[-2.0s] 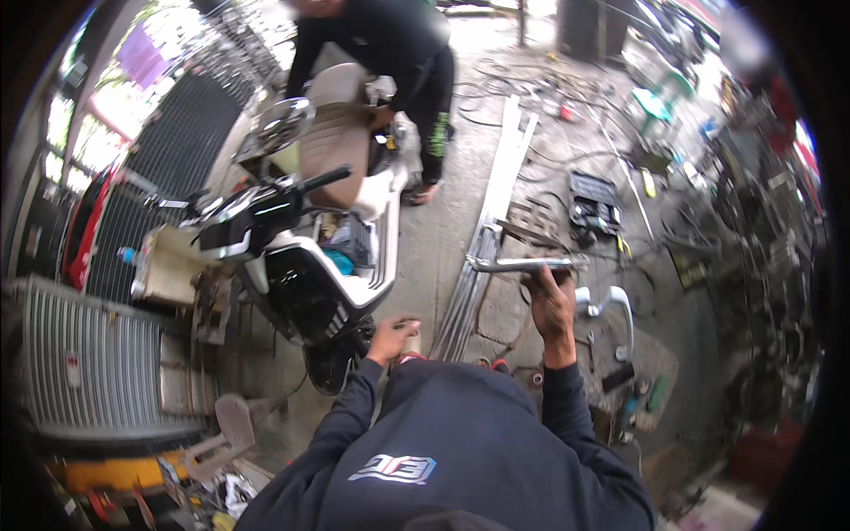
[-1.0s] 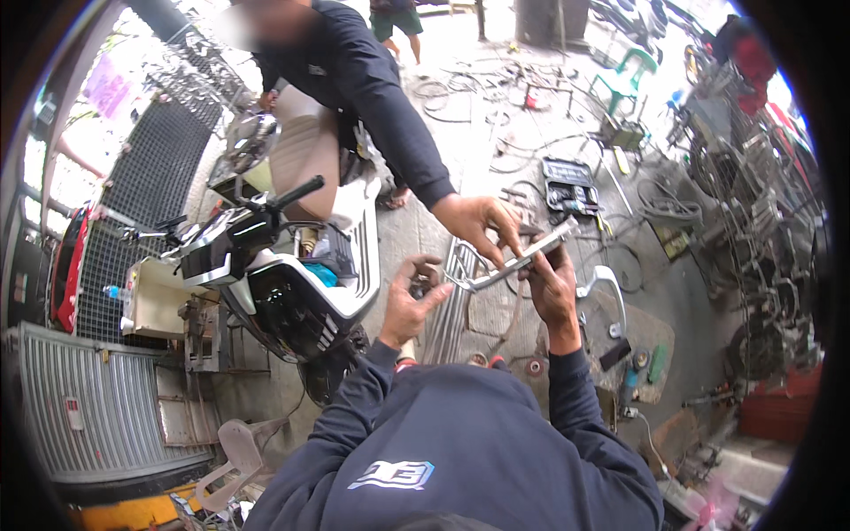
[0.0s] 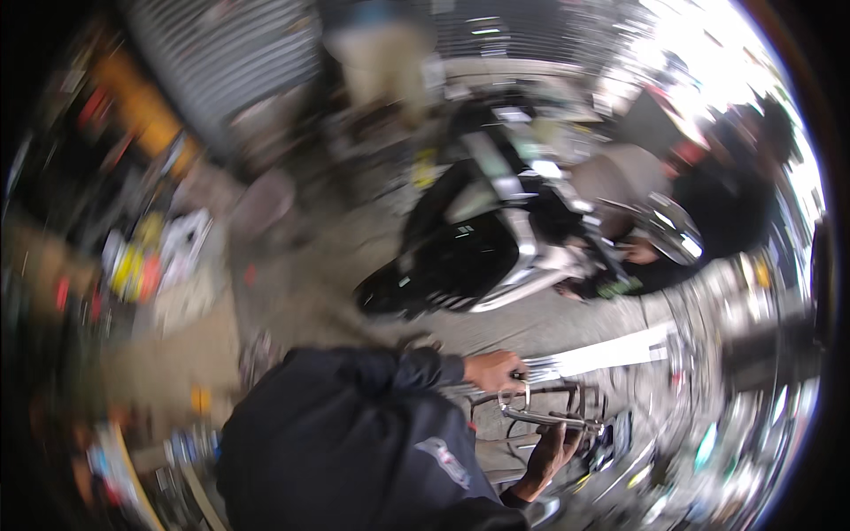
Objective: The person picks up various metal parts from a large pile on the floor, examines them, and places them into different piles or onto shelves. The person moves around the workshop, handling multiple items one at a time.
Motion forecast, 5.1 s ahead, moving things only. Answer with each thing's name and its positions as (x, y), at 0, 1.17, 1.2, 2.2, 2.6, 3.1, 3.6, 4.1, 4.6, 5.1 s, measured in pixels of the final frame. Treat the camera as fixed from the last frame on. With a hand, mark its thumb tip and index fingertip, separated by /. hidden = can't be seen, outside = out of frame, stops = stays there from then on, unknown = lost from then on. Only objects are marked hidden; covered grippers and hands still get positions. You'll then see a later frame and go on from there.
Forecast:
chrome kickstand with wire loop and flat foot: (545, 418) (272, 295) (264, 286) (98, 275) (90, 288) (80, 329) (75, 355) (71, 353) (65, 352) (63, 351)
left hand: (525, 393)/(521, 383) (250, 307)/(257, 309) (240, 296)/(248, 299) (88, 302)/(94, 293) (83, 313)/(87, 305) (78, 339)/(82, 339) (78, 371)/(82, 370) (72, 373)/(74, 372) (65, 355)/(67, 355) (63, 351)/(64, 352)
right hand: (564, 423)/(570, 414) (281, 274)/(284, 282) (267, 267)/(272, 273) (103, 261)/(104, 266) (95, 275)/(96, 276) (81, 319)/(83, 319) (73, 352)/(76, 350) (69, 352)/(71, 351) (63, 351)/(64, 351) (59, 351)/(61, 350)

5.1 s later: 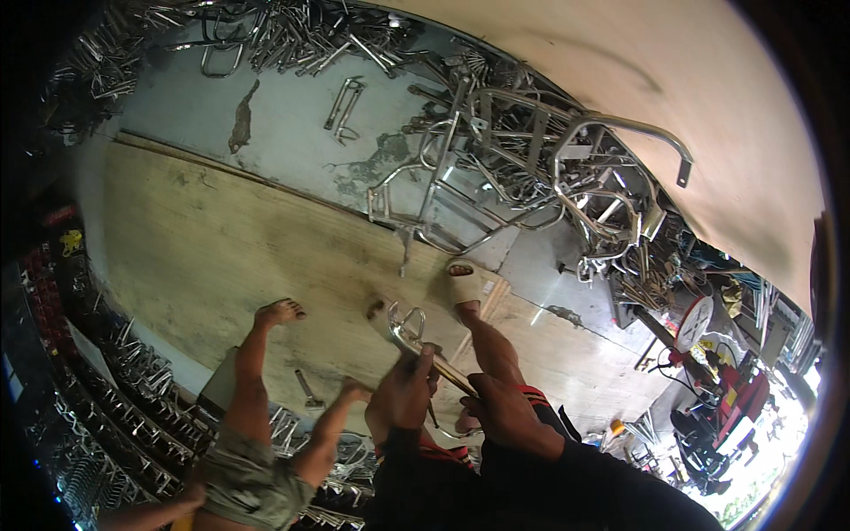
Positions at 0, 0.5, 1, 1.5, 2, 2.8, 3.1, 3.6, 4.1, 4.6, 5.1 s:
chrome kickstand with wire loop and flat foot: (436, 362) (259, 252) (173, 155) (235, 81) (244, 61) (242, 74) (250, 76) (249, 74) (249, 77) (240, 75) (259, 75)
chrome kickstand with hook: (337, 104) (337, 104) (337, 104) (343, 96) (342, 58) (346, 43) (331, 42) (304, 42) (304, 42) (316, 66) (313, 50)
left hand: (424, 348)/(438, 358) (248, 225)/(263, 236) (176, 133)/(178, 152) (237, 83)/(230, 82) (242, 69)/(231, 64) (239, 82)/(229, 77) (246, 84)/(239, 78) (245, 82)/(238, 77) (243, 85)/(237, 78) (235, 84)/(228, 77) (252, 83)/(247, 75)
right hand: (465, 403)/(474, 390) (342, 278)/(353, 263) (280, 146)/(296, 151) (332, 114)/(347, 109) (348, 84)/(357, 70) (368, 55)/(372, 54) (331, 17)/(334, 17) (309, 89)/(310, 87) (344, 136)/(358, 128) (375, 96)/(381, 90) (367, 48)/(362, 52)

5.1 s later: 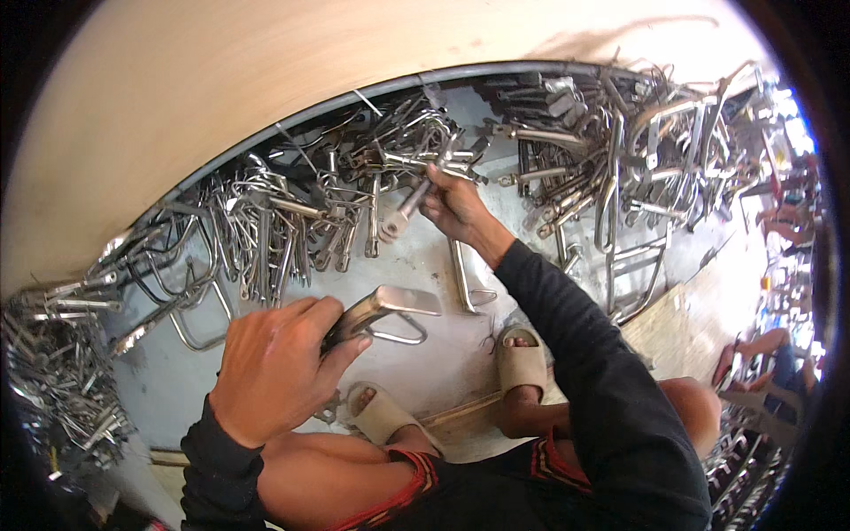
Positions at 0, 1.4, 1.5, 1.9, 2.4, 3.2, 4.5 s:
chrome kickstand with wire loop and flat foot: (353, 319) (310, 294) (305, 293) (288, 326) (294, 335) (309, 266) (405, 114)
chrome kickstand with hook: (417, 196) (451, 169) hidden hidden hidden hidden hidden
chrome kickstand with thin wire loop: (461, 272) (464, 225) (449, 191) (399, 175) (422, 159) hidden hidden
left hand: (358, 344)/(324, 335) (324, 316)/(288, 311) (319, 317)/(285, 311) (306, 344)/(268, 343) (313, 357)/(277, 354) (331, 276)/(301, 288) (415, 130)/(398, 136)
right hand: (431, 162)/(426, 172) (436, 232)/(422, 202) (424, 217)/(405, 187) (387, 187)/(380, 164) (415, 154)/(420, 132) (399, 203)/(389, 197) (393, 181)/(386, 175)

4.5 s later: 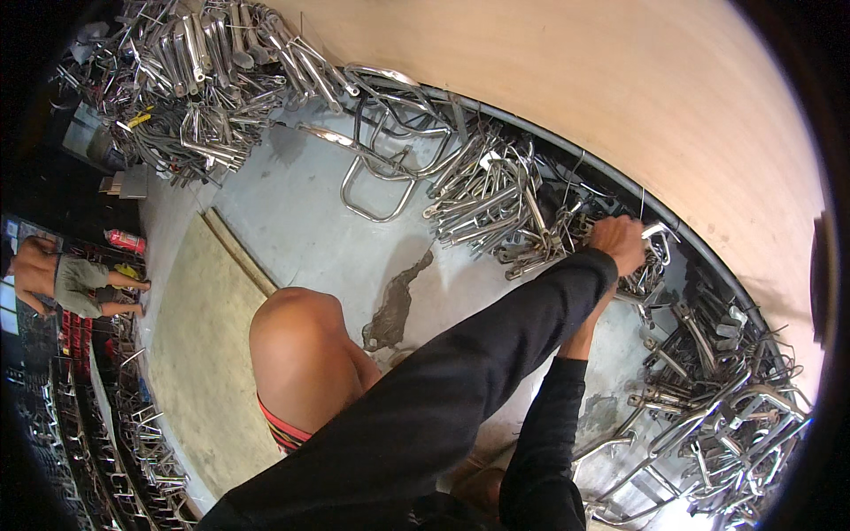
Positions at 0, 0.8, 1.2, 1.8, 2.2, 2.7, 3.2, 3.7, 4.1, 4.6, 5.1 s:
left hand: (644, 249)/(630, 241) (542, 288)/(537, 296) (424, 326)/(428, 338) (311, 410)/(317, 419) (267, 434)/(273, 442) (241, 403)/(247, 413) (178, 309)/(183, 316) (168, 323)/(171, 329) (154, 309)/(155, 314) (141, 276)/(144, 284) (137, 278)/(139, 286)
right hand: (598, 264)/(596, 255) (534, 309)/(545, 316) (438, 361)/(447, 352) (433, 403)/(446, 400) (251, 385)/(265, 385) (314, 323)/(323, 324) (205, 260)/(216, 259) (160, 166)/(172, 164) (149, 102)/(162, 86) (153, 105)/(157, 84) (155, 105)/(155, 85)

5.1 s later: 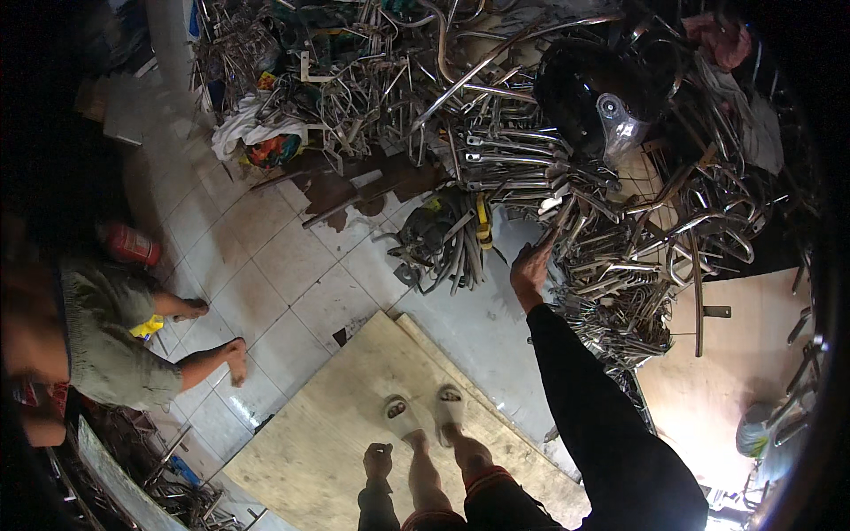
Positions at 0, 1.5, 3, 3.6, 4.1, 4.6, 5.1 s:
left hand: (392, 444)/(386, 448) (489, 137)/(477, 142) (455, 93)/(445, 84) (440, 83)/(453, 76) (432, 95)/(452, 87) (430, 105)/(456, 99) (456, 106)/(448, 96)
right hand: (528, 247)/(559, 230) (522, 281)/(545, 270) (509, 227)/(515, 234) (517, 234)/(523, 238) (515, 237)/(519, 238) (513, 233)/(521, 244) (516, 233)/(523, 246)

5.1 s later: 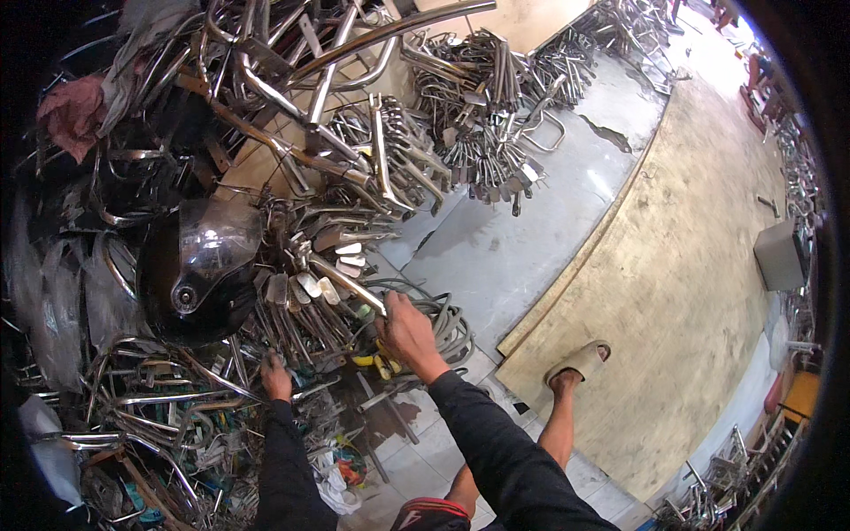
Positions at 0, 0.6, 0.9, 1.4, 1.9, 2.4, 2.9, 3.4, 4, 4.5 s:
left hand: (272, 355)/(266, 355) (396, 351)/(386, 345) (519, 280)/(509, 272) (541, 207)/(522, 198) (507, 94)/(467, 90) (502, 95)/(479, 97) (562, 133)/(549, 138) (688, 222)/(675, 222) (725, 170)/(711, 167) (719, 135)/(708, 130)
right hand: (380, 319)/(393, 305) (378, 324)/(384, 310) (445, 343)/(449, 320) (624, 331)/(629, 322) (593, 207)/(598, 205) (508, 69)/(505, 57) (495, 87)/(492, 82) (676, 259)/(675, 261) (742, 359)/(737, 369) (762, 310)/(757, 320)

